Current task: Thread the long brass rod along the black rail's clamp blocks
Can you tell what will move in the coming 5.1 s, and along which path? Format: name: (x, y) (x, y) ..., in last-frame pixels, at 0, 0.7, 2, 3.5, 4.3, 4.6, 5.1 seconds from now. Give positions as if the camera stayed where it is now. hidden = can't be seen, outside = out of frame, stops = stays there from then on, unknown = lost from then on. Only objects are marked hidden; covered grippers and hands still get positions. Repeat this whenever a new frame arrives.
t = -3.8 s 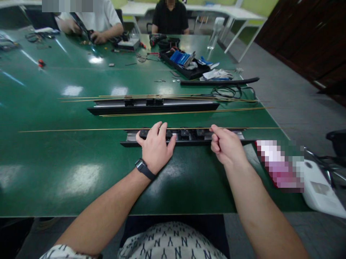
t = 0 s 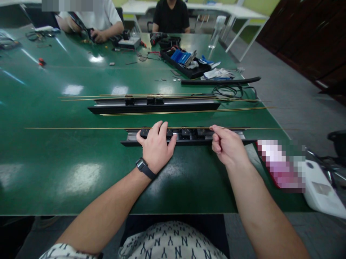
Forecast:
long thin brass rod: (157, 128) (155, 128) (159, 128) (156, 128) (163, 128) stops

